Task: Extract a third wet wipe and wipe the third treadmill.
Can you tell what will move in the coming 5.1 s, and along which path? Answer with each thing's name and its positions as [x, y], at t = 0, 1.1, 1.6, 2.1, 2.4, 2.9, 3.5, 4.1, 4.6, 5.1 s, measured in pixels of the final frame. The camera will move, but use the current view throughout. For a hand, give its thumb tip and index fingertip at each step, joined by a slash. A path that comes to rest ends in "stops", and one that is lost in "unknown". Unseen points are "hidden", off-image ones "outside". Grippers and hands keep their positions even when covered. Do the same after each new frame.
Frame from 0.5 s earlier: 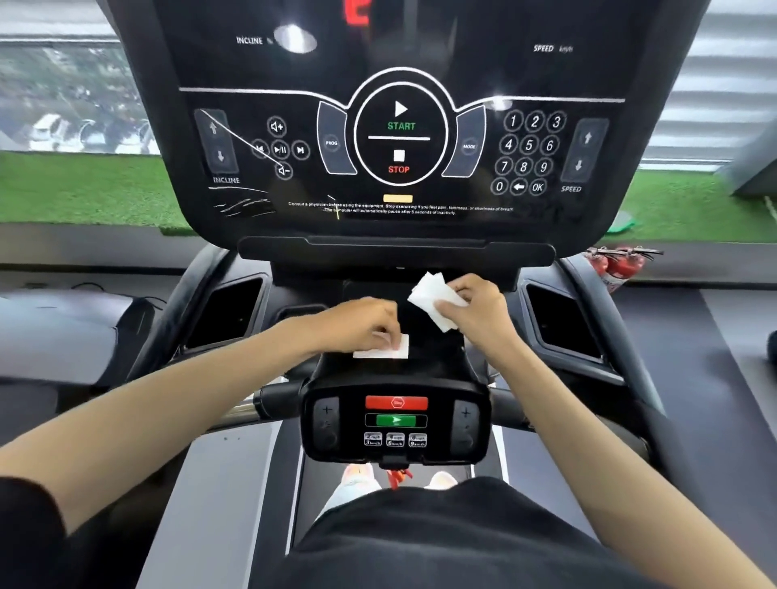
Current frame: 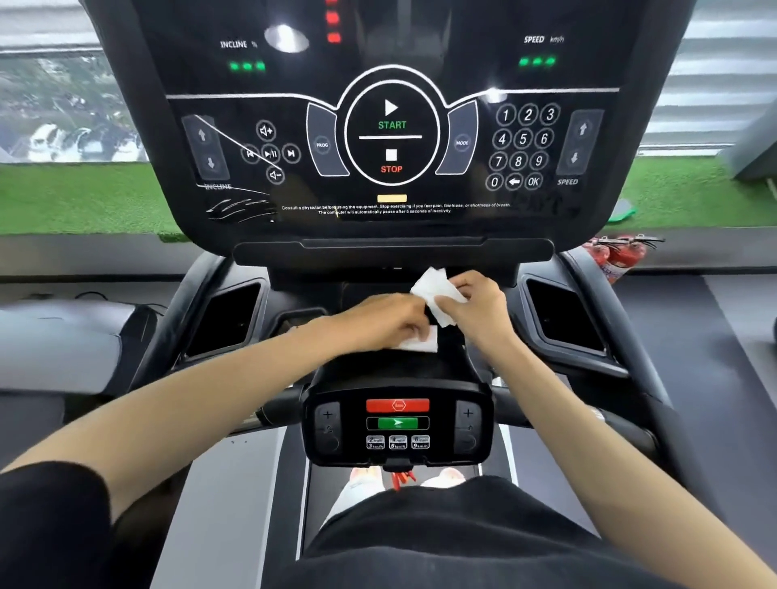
folded white wet wipe: [420, 341] [369, 355] [400, 352] [423, 349] [373, 288] [424, 295] [428, 346] [417, 309] [405, 330] [396, 260]
bunch of folded white wipes: [436, 294] [432, 295] [444, 294] [458, 297] [453, 296] [467, 295] [471, 292] [479, 296] [461, 300] [488, 295]
left hand: [406, 333]/[415, 340] [360, 352]/[364, 362] [384, 354]/[407, 359] [389, 339]/[428, 347] [313, 313]/[345, 290] [384, 302]/[409, 282] [421, 347]/[419, 345] [383, 311]/[416, 298] [373, 326]/[384, 329] [379, 266]/[398, 249]
right hand: [440, 297]/[445, 287] [437, 297]/[440, 287] [449, 294]/[454, 284] [466, 299]/[467, 289] [463, 297]/[465, 288] [476, 298]/[480, 290] [479, 297]/[482, 288] [486, 300]/[489, 290] [470, 300]/[472, 291] [496, 301]/[497, 289]

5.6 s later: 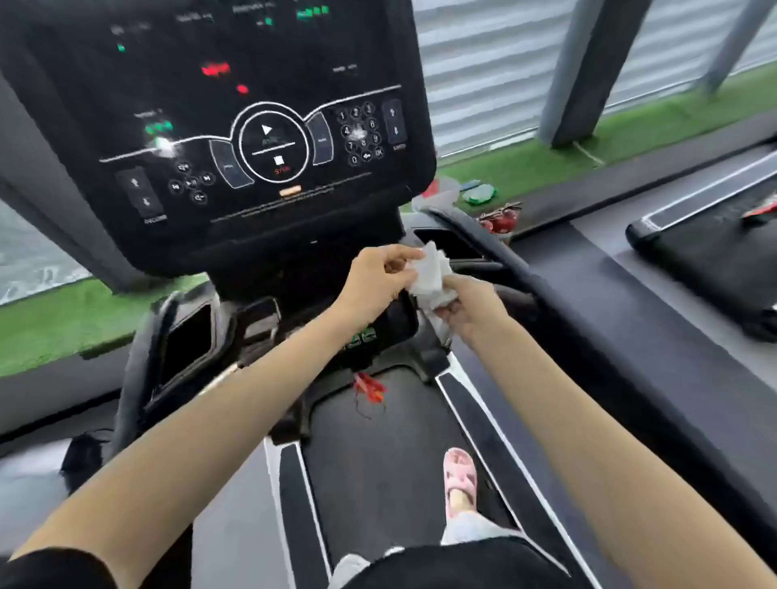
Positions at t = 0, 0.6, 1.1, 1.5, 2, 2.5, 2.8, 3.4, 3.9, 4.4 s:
bunch of folded white wipes: [437, 287] outside outside outside outside outside outside [760, 205] [588, 165] [502, 159]
left hand: [409, 276]/[420, 259] outside outside outside outside outside outside [752, 207]/[741, 197] [580, 169]/[574, 164] [496, 165]/[493, 161]
right hand: [435, 286]/[432, 281] outside outside outside unknown

